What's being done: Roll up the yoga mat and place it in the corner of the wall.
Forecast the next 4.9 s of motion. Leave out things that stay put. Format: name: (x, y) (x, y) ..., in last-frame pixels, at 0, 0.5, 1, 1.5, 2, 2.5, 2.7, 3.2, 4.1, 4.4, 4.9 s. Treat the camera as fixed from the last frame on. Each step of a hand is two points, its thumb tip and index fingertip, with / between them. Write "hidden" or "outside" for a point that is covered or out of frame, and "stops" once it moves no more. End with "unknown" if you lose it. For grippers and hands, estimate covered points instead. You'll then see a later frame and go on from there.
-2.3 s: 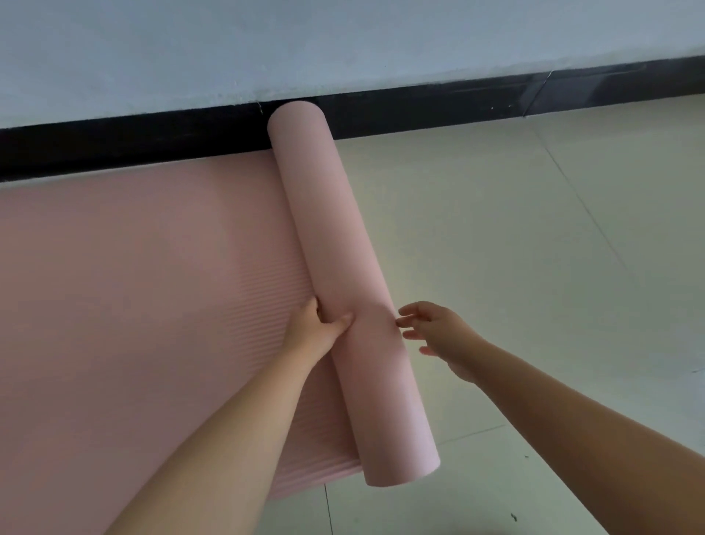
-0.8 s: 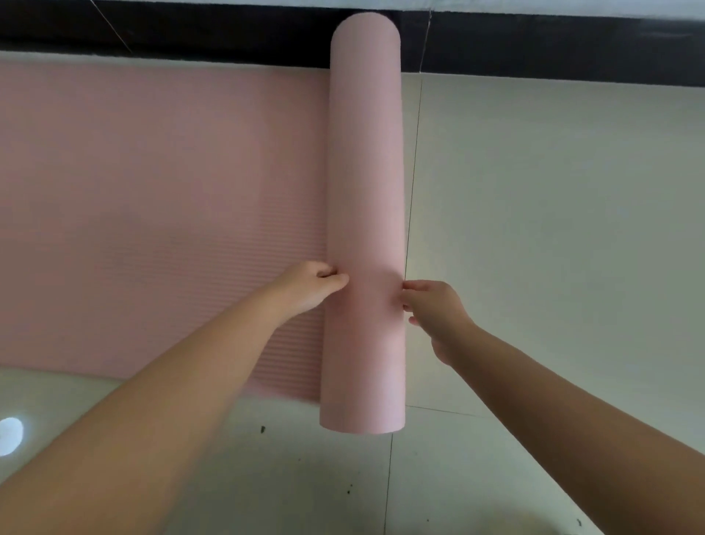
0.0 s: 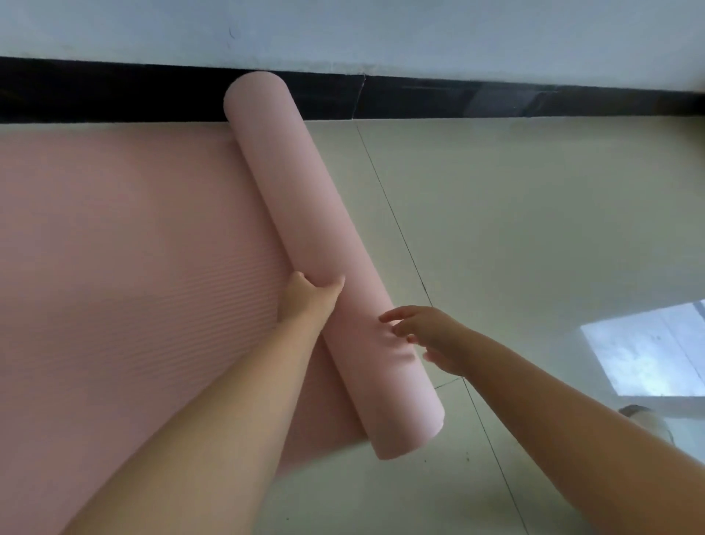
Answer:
pink yoga mat: (242, 265) (221, 282) (200, 289) (134, 313) (52, 348) (4, 360) (11, 340) outside outside outside outside
left hand: (337, 273)/(306, 276) (328, 289)/(287, 275) (297, 295)/(271, 284) (230, 331)/(212, 318) (185, 361)/(195, 307) (203, 336)/(200, 303) (200, 327)/(189, 296) (138, 351)/(162, 297) (57, 391)/(105, 335) outside/(47, 353) outside
right hand: (399, 339)/(375, 324) (378, 343)/(380, 328) (352, 338)/(358, 327) (316, 342)/(287, 325) (277, 356)/(270, 344) (253, 401)/(256, 390) (226, 400)/(239, 376) (123, 443)/(189, 396) (71, 475)/(136, 442) outside/(97, 449) outside

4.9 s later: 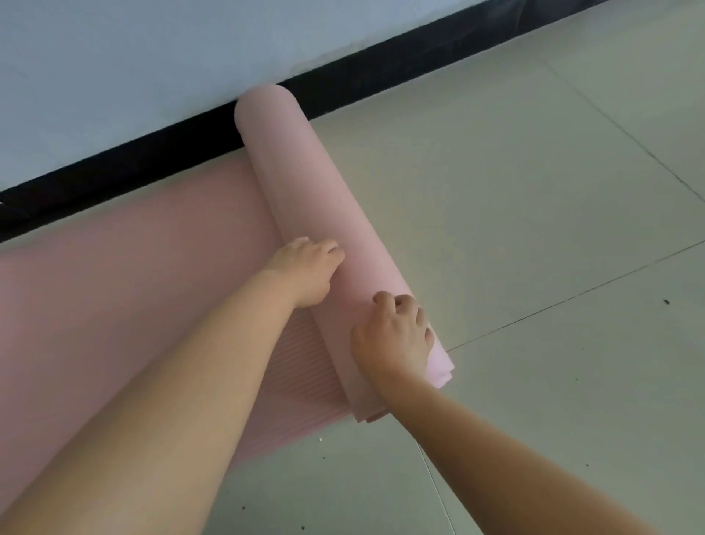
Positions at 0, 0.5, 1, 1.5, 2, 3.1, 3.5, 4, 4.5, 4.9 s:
pink yoga mat: (231, 259) (190, 276) (139, 281) (106, 287) (87, 392) outside outside outside outside outside
left hand: (323, 267)/(341, 247) (295, 276)/(298, 262) (240, 298)/(249, 280) (191, 306)/(211, 286) (123, 325)/(129, 308) outside outside outside outside outside
right hand: (369, 324)/(376, 299) (318, 327)/(327, 326) (259, 365)/(245, 378) (208, 381)/(186, 397) (181, 382)/(192, 371) (15, 443)/(33, 422) outside/(22, 422) outside outside outside

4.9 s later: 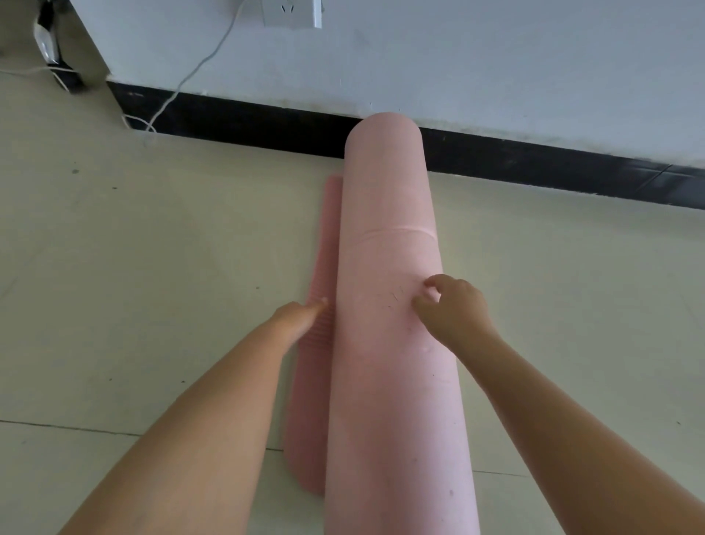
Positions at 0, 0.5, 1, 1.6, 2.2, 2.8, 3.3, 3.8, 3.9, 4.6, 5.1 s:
pink yoga mat: (383, 314) (392, 312) (409, 313) (624, 270) outside outside outside outside outside hidden hidden
left hand: (325, 298)/(304, 310) (361, 272)/(338, 286) (413, 267)/(361, 269) (701, 158)/(538, 186) outside unknown
right hand: (422, 290)/(424, 274) (426, 286)/(431, 291) (441, 263)/(448, 284) outside/(699, 227) outside unknown

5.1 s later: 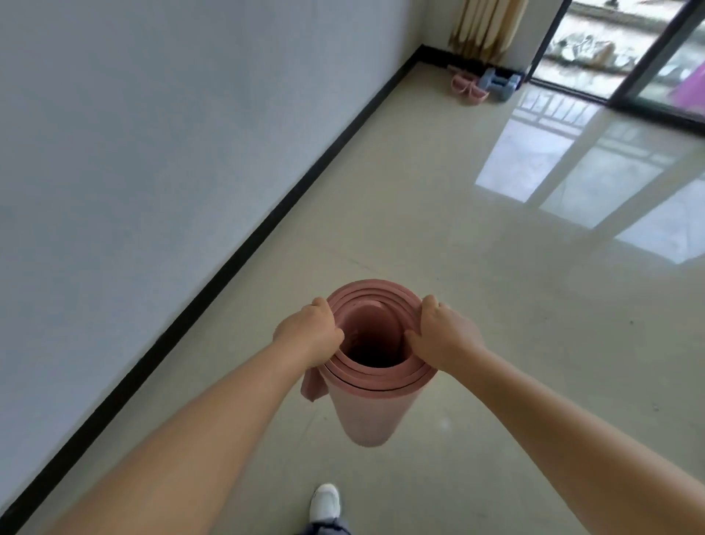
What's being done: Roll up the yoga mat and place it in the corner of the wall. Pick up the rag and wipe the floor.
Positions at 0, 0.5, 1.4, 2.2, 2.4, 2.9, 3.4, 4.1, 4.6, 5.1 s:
pink yoga mat: (372, 364) (494, 142) outside outside outside outside outside outside outside hidden
left hand: (331, 323)/(318, 312) (480, 94)/(467, 88) outside outside outside outside outside outside outside outside
right hand: (409, 319)/(422, 309) (560, 131)/(571, 132) outside outside outside outside outside outside outside outside

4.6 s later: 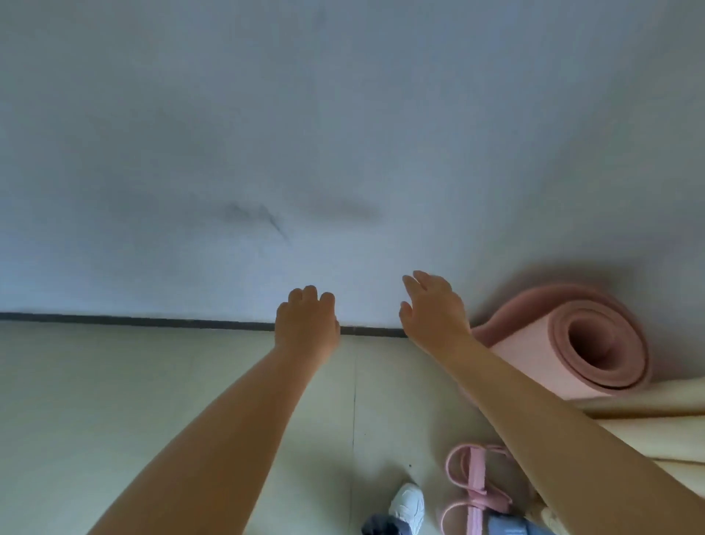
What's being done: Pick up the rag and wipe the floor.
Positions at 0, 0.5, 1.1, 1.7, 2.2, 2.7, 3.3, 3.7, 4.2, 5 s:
left hand: (329, 309)/(323, 295) outside unknown
right hand: (404, 295)/(405, 273) outside unknown

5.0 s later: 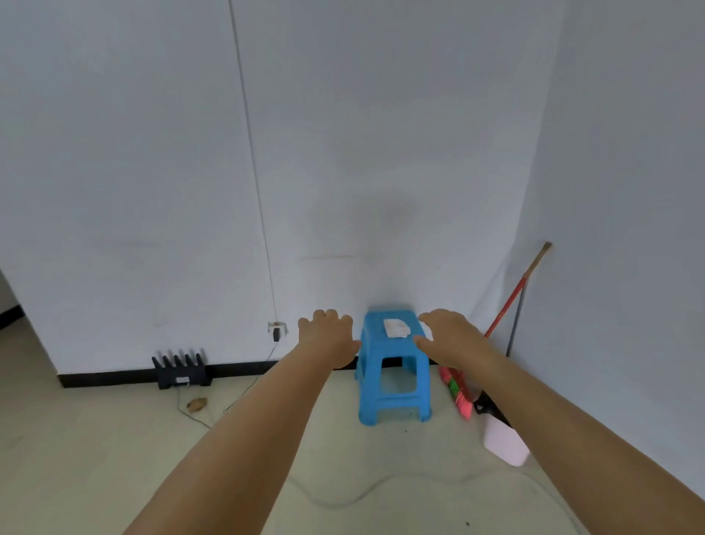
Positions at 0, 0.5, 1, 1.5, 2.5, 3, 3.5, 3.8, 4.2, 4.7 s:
white folded rag: (397, 328) (397, 328) (397, 328) (397, 328) (420, 347) (446, 438) outside outside hidden hidden
left hand: (359, 335)/(343, 320) (355, 266)/(351, 262) (373, 284)/(370, 286) (381, 323)/(379, 326) (416, 335)/(420, 340) (454, 421)/(455, 430) outside outside unknown
right hand: (415, 333)/(420, 321) (397, 275)/(403, 269) (407, 293)/(409, 296) (403, 330)/(405, 328) (425, 349)/(426, 353) (445, 445)/(449, 451) outside outside unknown

